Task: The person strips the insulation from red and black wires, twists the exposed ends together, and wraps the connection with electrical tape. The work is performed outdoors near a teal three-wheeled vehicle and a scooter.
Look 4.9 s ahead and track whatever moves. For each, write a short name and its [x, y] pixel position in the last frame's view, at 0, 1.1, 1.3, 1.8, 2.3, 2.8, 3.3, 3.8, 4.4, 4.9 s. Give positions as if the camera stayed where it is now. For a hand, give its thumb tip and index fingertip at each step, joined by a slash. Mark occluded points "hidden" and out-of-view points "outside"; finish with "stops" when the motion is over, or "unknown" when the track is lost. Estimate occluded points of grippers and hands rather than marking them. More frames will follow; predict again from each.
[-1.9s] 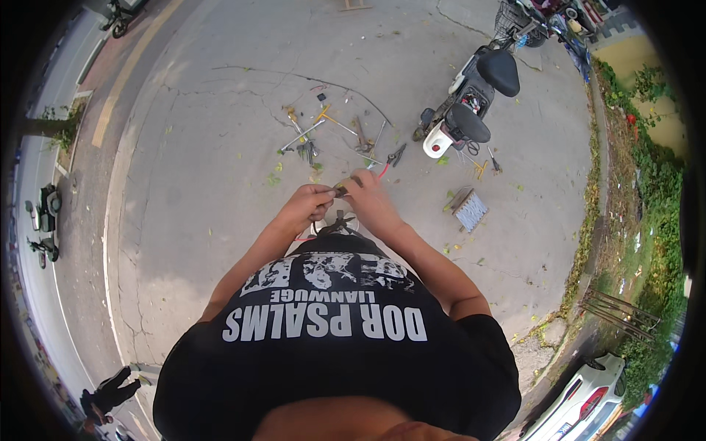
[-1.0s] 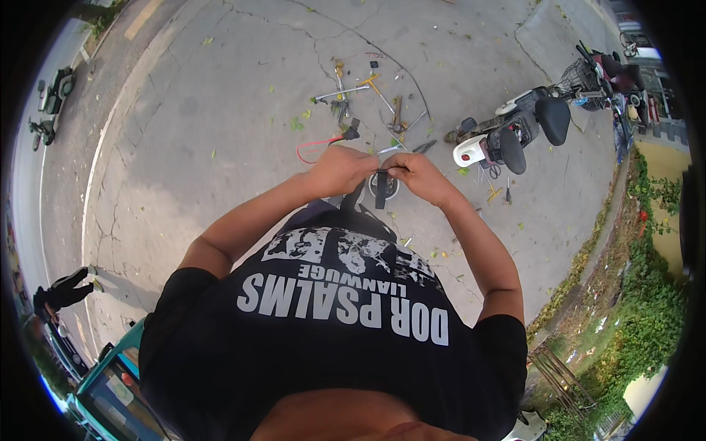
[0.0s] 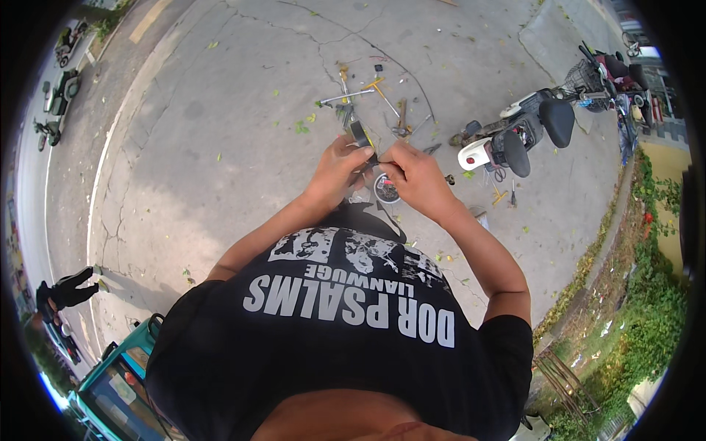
black electrical tape roll with yellow core: [362, 140] [350, 154] [344, 133] [362, 160] [363, 185] [363, 179] [354, 141] [368, 160] [373, 173] [371, 136]
red and black wire lead with connectors: [376, 163] [376, 159] [368, 162] [359, 167] [379, 163] [378, 160] [361, 161] [358, 162] [369, 152] [375, 154]
left hand: [371, 151]/[368, 143] [367, 179]/[361, 142] [362, 159]/[356, 141] [357, 160]/[343, 124] [354, 173]/[373, 163] [357, 167]/[370, 160] [354, 153]/[357, 162] [355, 158]/[356, 168] [362, 155]/[362, 151] [366, 152]/[373, 155]
right hand: [385, 167]/[391, 161] [380, 159]/[378, 159] [380, 168]/[379, 163] [373, 175]/[369, 165] [382, 159]/[382, 168] [384, 156]/[381, 163] [377, 166]/[368, 151] [383, 163]/[377, 153] [379, 152]/[382, 149] [378, 148]/[376, 154]

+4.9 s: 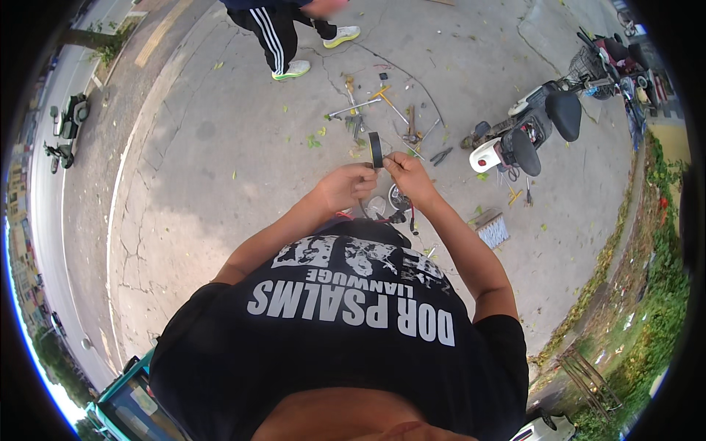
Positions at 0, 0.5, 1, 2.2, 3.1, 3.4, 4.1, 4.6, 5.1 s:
black electrical tape roll with yellow core: [376, 150] [361, 143] [368, 139] [373, 182] [381, 172] [395, 181] [407, 155] [387, 180] [405, 169]
red and black wire lead with connectors: [381, 168] [365, 165] [368, 157] [359, 174] [389, 161] [383, 159] [394, 173] [390, 163] [372, 175]
left hand: [372, 167]/[378, 169] [360, 167]/[358, 171] [364, 156]/[361, 143] [372, 161]/[374, 165] [380, 170]/[383, 165] [382, 157]/[381, 162] [384, 173]/[387, 171] [384, 165]/[390, 161] [386, 172]/[384, 174]
right hand: [384, 161]/[383, 167] [374, 166]/[374, 168] [374, 162]/[379, 162] [388, 186]/[370, 152] [395, 158]/[394, 148] [401, 184]/[389, 153] [404, 155]/[400, 179] [402, 178]/[402, 159] [391, 185]/[409, 156]

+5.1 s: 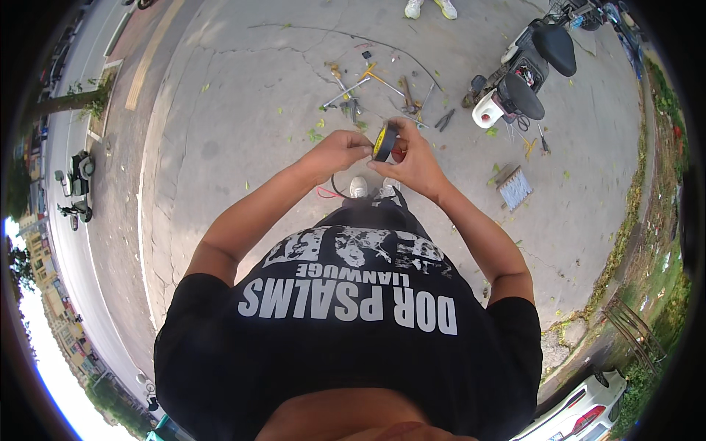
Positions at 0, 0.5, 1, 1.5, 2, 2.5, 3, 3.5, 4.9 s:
black electrical tape roll with yellow core: [385, 142] [380, 151] [379, 165] [371, 168] [365, 188] [363, 183] [372, 183] [380, 185] [414, 191]
red and black wire lead with connectors: [355, 157] [386, 167] [392, 156] [381, 159] [375, 172] [363, 164] [366, 164] [374, 167] [349, 203]
left hand: [369, 150]/[368, 152] [364, 165]/[365, 160] [372, 152]/[377, 146] [366, 159]/[369, 164] [363, 177]/[364, 183] [355, 168]/[357, 177] [360, 164]/[360, 174] [371, 166]/[370, 177] [348, 177]/[344, 176]
right hand: [373, 162]/[386, 127] [382, 133]/[386, 164] [402, 142]/[402, 138] [368, 170]/[370, 164] [357, 193]/[371, 185] [356, 189]/[365, 184] [369, 184]/[366, 184] [382, 190]/[377, 192] [410, 183]/[416, 186]

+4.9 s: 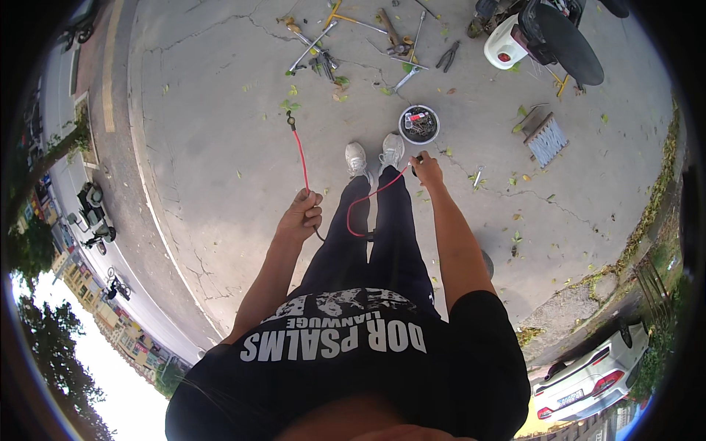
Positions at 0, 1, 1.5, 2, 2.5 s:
red and black wire lead with connectors: [320, 229] [371, 184] [432, 240] [554, 217] [629, 157]
left hand: [312, 194]/[307, 195] [362, 204]/[362, 208] [417, 237]/[432, 258] [548, 223]/[547, 233] [630, 138]/[628, 157]
right hand: [409, 157]/[420, 157] [367, 183]/[361, 192] [449, 234]/[428, 238] [506, 234]/[505, 228] [561, 224]/[556, 223]

